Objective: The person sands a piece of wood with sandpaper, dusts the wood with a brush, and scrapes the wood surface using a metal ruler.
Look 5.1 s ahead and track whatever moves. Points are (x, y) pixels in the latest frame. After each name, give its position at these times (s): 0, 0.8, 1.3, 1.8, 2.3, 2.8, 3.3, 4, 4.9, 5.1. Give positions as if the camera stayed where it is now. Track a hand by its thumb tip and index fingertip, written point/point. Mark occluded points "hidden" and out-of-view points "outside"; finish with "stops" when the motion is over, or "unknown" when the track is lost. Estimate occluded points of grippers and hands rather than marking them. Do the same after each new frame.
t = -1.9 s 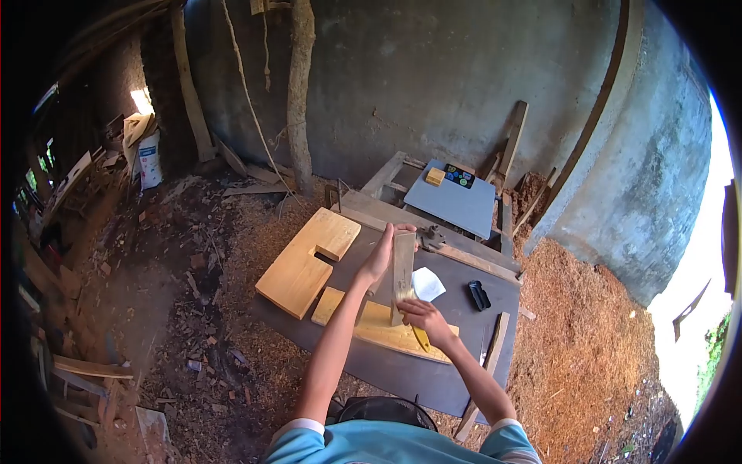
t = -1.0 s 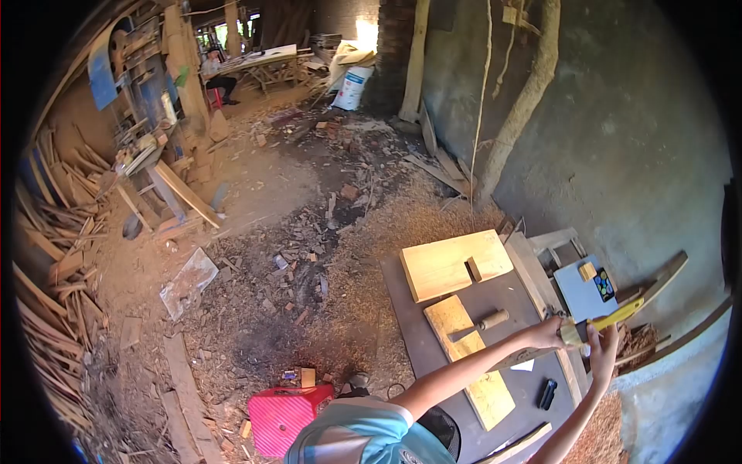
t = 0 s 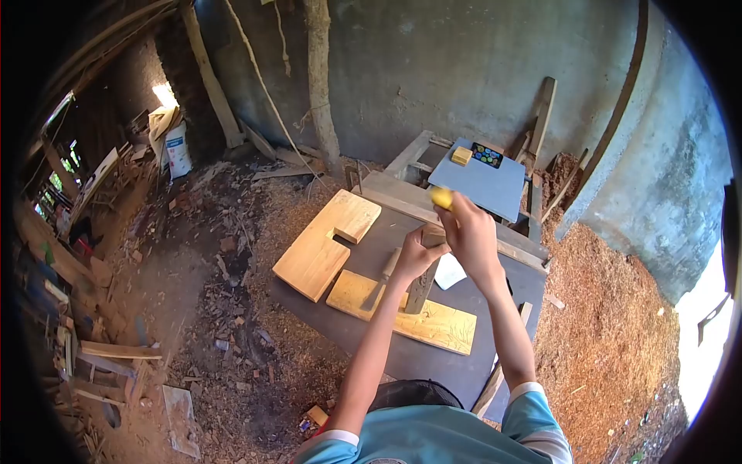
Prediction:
carved gray-brown wood strip: (423, 276) (423, 297) (424, 289) (414, 278) (420, 283) (418, 279) (407, 278) (408, 266) (412, 276) (415, 271)
yellow-handled paintbrush: (443, 206) (406, 260) (469, 238) (439, 289) (446, 256) (448, 268) (421, 277) (420, 320) (436, 288) (427, 336)
left hand: (448, 246)/(445, 237) (463, 250)/(454, 241) (461, 253)/(463, 240) (421, 218)/(442, 234) (420, 213)/(451, 232) (420, 213)/(446, 232) (415, 220)/(431, 226) (416, 214)/(431, 225) stops
right hand: (436, 215)/(440, 203) (420, 270)/(412, 252) (466, 238)/(467, 233) (431, 287)/(427, 277) (441, 261)/(443, 254) (444, 279)/(437, 266) (415, 290)/(416, 286) (415, 323)/(413, 321) (428, 284)/(426, 285) (424, 332)/(419, 329)

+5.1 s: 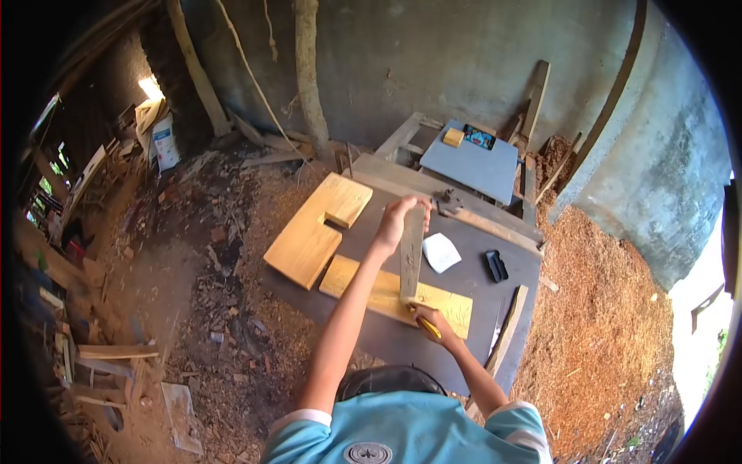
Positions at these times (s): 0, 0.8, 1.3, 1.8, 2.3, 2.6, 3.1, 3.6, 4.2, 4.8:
carved gray-brown wood strip: (410, 255) (427, 256) (419, 247) (416, 244) (417, 258) (419, 258) (422, 269) (421, 259) (419, 253) (423, 258)
yellow-handled paintbrush: (423, 321) (459, 257) (428, 293) (419, 298) (446, 194) (440, 174) (447, 192) (451, 250) (440, 297) (433, 319)
left hand: (413, 196)/(428, 206) (428, 195)/(449, 206) (416, 193)/(437, 205) (411, 191)/(433, 206) (401, 194)/(434, 202) (401, 200)/(437, 211) (452, 240)/(448, 230) (419, 198)/(441, 211) (419, 203)/(438, 209) (416, 204)/(421, 210)
right hand: (420, 317)/(415, 315) (455, 259)/(456, 251) (425, 290)/(415, 285) (416, 306)/(410, 296) (430, 206)/(436, 199) (423, 189)/(433, 178) (440, 208)/(452, 198) (447, 258)/(444, 247) (437, 299)/(430, 294) (425, 321)/(424, 317)

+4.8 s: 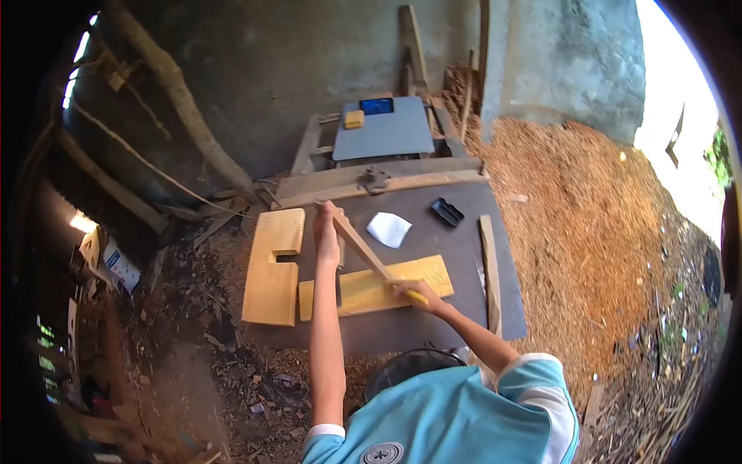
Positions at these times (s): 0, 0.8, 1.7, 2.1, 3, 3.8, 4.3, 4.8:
carved gray-brown wood strip: (361, 247) (395, 262) (386, 286) (386, 286) (385, 289) (388, 291) (385, 287) (383, 285)
yellow-handled paintbrush: (409, 293) (455, 264) stops
long thin metal ruler: (480, 276) (480, 276) (479, 271) (425, 305) (372, 265) (376, 279) (373, 268) (370, 264)
left hand: (325, 205)/(337, 206) (402, 265)/(385, 273) (385, 296)/(378, 277) (383, 297)/(374, 281) (380, 300)/(373, 288) (380, 299)/(374, 289) (376, 287)/(371, 288) (362, 269)/(360, 267)
right hand: (403, 299)/(400, 296) (500, 324)/(513, 299) (493, 309)/(496, 306) (423, 313)/(423, 305) (387, 301)/(386, 275) (392, 326)/(389, 295) (390, 321)/(387, 290) (392, 322)/(388, 289)

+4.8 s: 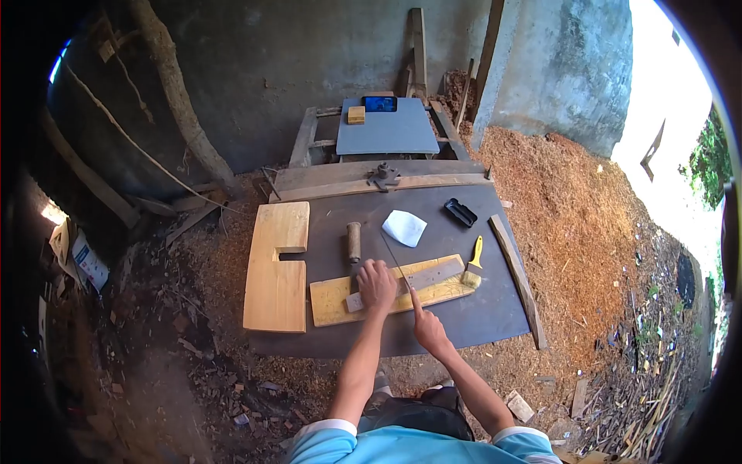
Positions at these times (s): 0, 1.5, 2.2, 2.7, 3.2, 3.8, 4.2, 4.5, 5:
carved gray-brown wood strip: (406, 284) (404, 284) (407, 283) (399, 263) (401, 267) (403, 265) (402, 262) stops
long thin metal ruler: (397, 262) (405, 265) (411, 264) (394, 236) (388, 236) (408, 272) (419, 293) (393, 254) (391, 249)
left hand: (389, 267)/(385, 266) (403, 391)/(399, 382) (398, 292)/(389, 276) (397, 280)/(389, 269) (397, 283)/(392, 274) (402, 283)/(390, 274) (400, 282)/(388, 272) (396, 281)/(386, 271) (397, 278)/(384, 267)
right hand: (421, 322)/(418, 288) (424, 314)/(425, 288) (425, 305)/(426, 282) (414, 280)/(412, 257) (408, 284)/(406, 259) (433, 320)/(429, 292) (444, 341)/(438, 315) (424, 294)/(413, 269) (420, 294)/(413, 266)

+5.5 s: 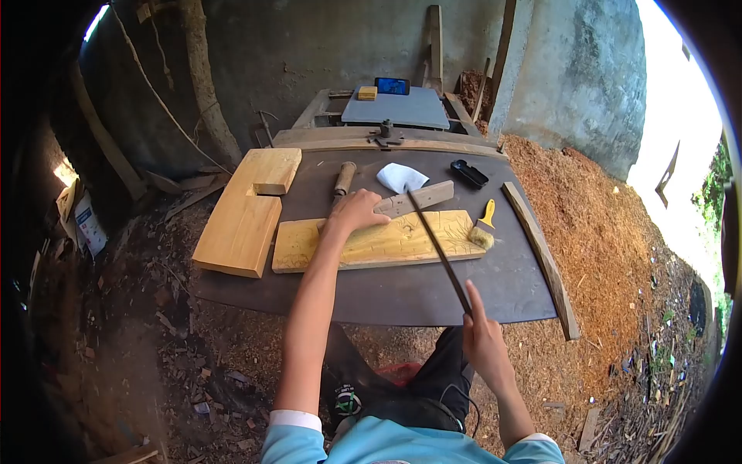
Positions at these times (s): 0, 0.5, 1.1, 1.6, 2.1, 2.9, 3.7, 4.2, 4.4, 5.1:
carved gray-brown wood strip: (391, 208) (393, 210) (390, 208) (388, 207) (369, 211) stops
long thin metal ruler: (439, 251) (385, 173) (403, 220) (384, 189) (364, 200) (362, 194) (376, 142) (383, 162) (377, 160) (364, 219)
left hand: (387, 221)/(374, 210) (389, 220)/(377, 213) (386, 219)/(374, 212) (387, 218)/(372, 210) (366, 226)/(351, 215) (357, 202)/(345, 214) (350, 196)/(344, 213) (348, 192)/(342, 211) (348, 193)/(342, 212) (355, 202)/(357, 189)
right hand: (468, 329)/(475, 283) (409, 228)/(406, 196) (438, 299)/(430, 255) (416, 234)/(405, 202) (393, 268)/(392, 227) (394, 264)/(390, 228) (405, 229)/(410, 197) (403, 245)/(392, 243) (398, 246)/(391, 252) (376, 240)/(374, 218)

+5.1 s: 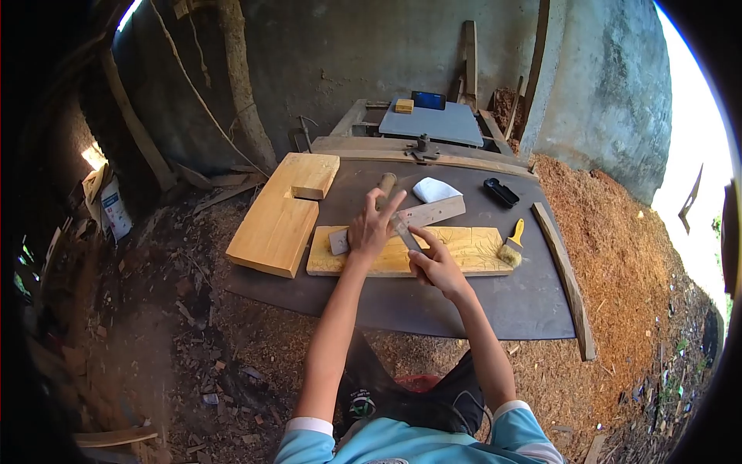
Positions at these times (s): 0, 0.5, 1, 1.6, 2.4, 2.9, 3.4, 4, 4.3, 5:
long thin metal ruler: (401, 230) (390, 241) (405, 188) (399, 180) (391, 171) (394, 175) (392, 166) (388, 166) (388, 165) (394, 189)
left hand: (393, 213)/(396, 200) (398, 218)/(405, 207) (396, 208)/(387, 200) (389, 201)/(380, 220) stops
right hand: (413, 250)/(411, 230) (418, 193)/(395, 169) (435, 170)/(433, 162) (410, 225)/(414, 222) (404, 224)/(408, 193) (407, 214)/(409, 191) (399, 222)/(408, 189) (403, 216)/(407, 190) (404, 218)/(407, 192) (418, 249)/(412, 214)

